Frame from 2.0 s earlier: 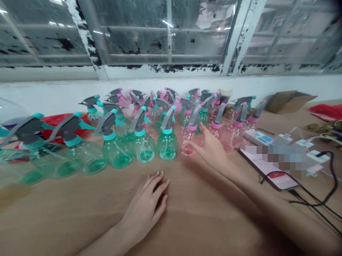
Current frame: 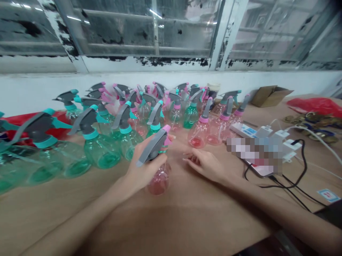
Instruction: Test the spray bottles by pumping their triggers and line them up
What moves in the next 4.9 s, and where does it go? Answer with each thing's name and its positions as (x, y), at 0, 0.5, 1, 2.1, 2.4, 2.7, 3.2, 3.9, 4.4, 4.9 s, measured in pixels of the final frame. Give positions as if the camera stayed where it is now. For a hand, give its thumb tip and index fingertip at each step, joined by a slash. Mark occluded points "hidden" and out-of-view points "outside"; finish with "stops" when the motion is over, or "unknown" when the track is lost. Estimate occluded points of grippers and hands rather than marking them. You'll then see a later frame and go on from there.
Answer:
pink spray bottle with grey trigger head: (158, 167) (161, 163) (161, 162) (160, 160) stops
right hand: (187, 159)/(185, 158) (186, 160)/(184, 162) (179, 169)/(179, 164) (178, 176)/(181, 164) (179, 175)/(179, 163) (180, 174)/(179, 164) (181, 173)/(179, 161) (180, 173)/(177, 163) (180, 173)/(176, 163) (180, 171)/(177, 167)

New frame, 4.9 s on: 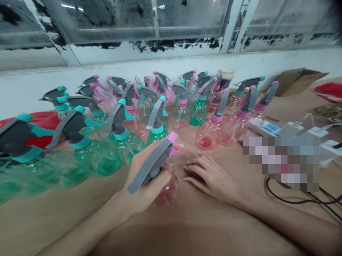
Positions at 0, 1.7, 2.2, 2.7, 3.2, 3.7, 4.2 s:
right hand: (188, 179)/(185, 172) (189, 178)/(186, 165) stops

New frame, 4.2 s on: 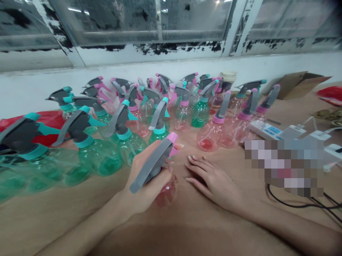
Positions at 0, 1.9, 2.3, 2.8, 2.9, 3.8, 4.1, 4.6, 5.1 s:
pink spray bottle with grey trigger head: (161, 174) (164, 172) (166, 175) (188, 174) (198, 173) (195, 143) (190, 137) stops
left hand: (170, 171)/(175, 161) (168, 165)/(174, 157) (170, 162)/(177, 149) (190, 159)/(187, 150) (201, 158)/(194, 144) (171, 185)/(173, 175) (173, 187)/(177, 182) (174, 187)/(177, 183) (174, 187)/(178, 181)
right hand: (190, 180)/(186, 167) (190, 180)/(185, 166) (189, 185)/(185, 169) (192, 215)/(189, 170) (190, 215)/(191, 165) (192, 157)/(198, 137) (190, 150)/(196, 132) (190, 146)/(196, 125) (191, 149)/(197, 125)

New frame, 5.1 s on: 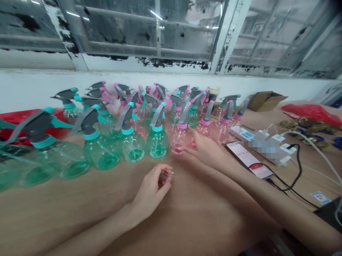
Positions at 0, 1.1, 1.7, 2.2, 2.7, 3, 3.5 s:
pink spray bottle with grey trigger head: (204, 127) (202, 126) (212, 147) (186, 165) (171, 165) (161, 161) (161, 159)
left hand: (168, 177)/(171, 172) (167, 173)/(169, 170) (174, 171)/(174, 166) (197, 156)/(196, 141) (176, 159)/(183, 147) (167, 153)/(166, 153) (169, 155)/(166, 156)
right hand: (183, 147)/(188, 126) (195, 135)/(204, 121) (201, 160)/(213, 143) (169, 197)/(182, 165) (188, 170)/(182, 160) (182, 176)/(175, 171) (177, 177)/(173, 170)

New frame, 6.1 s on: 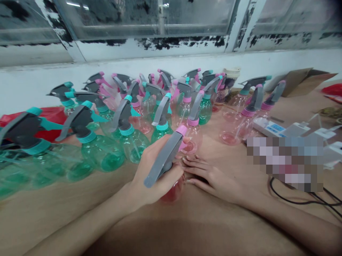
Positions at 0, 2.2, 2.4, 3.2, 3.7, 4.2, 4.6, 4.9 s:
left hand: (177, 164)/(179, 161) (179, 165)/(178, 163) (178, 165)/(172, 166) (181, 166)/(186, 158) (177, 166)/(185, 159) (177, 164)/(178, 162) (177, 167)/(173, 164) (178, 165)/(183, 158)

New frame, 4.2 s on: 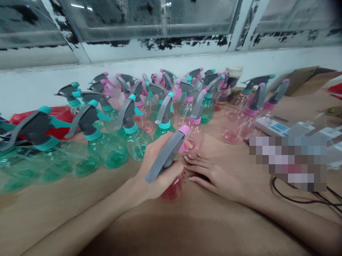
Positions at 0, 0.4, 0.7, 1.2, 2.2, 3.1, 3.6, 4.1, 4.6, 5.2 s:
pink spray bottle with grey trigger head: (170, 168) (170, 167) (170, 167) (172, 167) (178, 167) (215, 164) (230, 131) (220, 123) stops
left hand: (179, 161)/(180, 159) (180, 164)/(175, 160) (180, 162)/(185, 154) (183, 160)/(185, 158) (188, 155)/(187, 153) (230, 177)/(210, 128) (175, 185)/(177, 179) (173, 180)/(175, 181) (171, 178)/(173, 181) (171, 176)/(171, 177)
right hand: (192, 181)/(182, 168) (191, 181)/(181, 167) (191, 181)/(182, 169) (192, 180)/(182, 168) (201, 179)/(190, 163) (211, 195)/(209, 160) (224, 148)/(230, 130) (216, 135)/(224, 123) (224, 136)/(228, 119) (242, 112)/(240, 109)

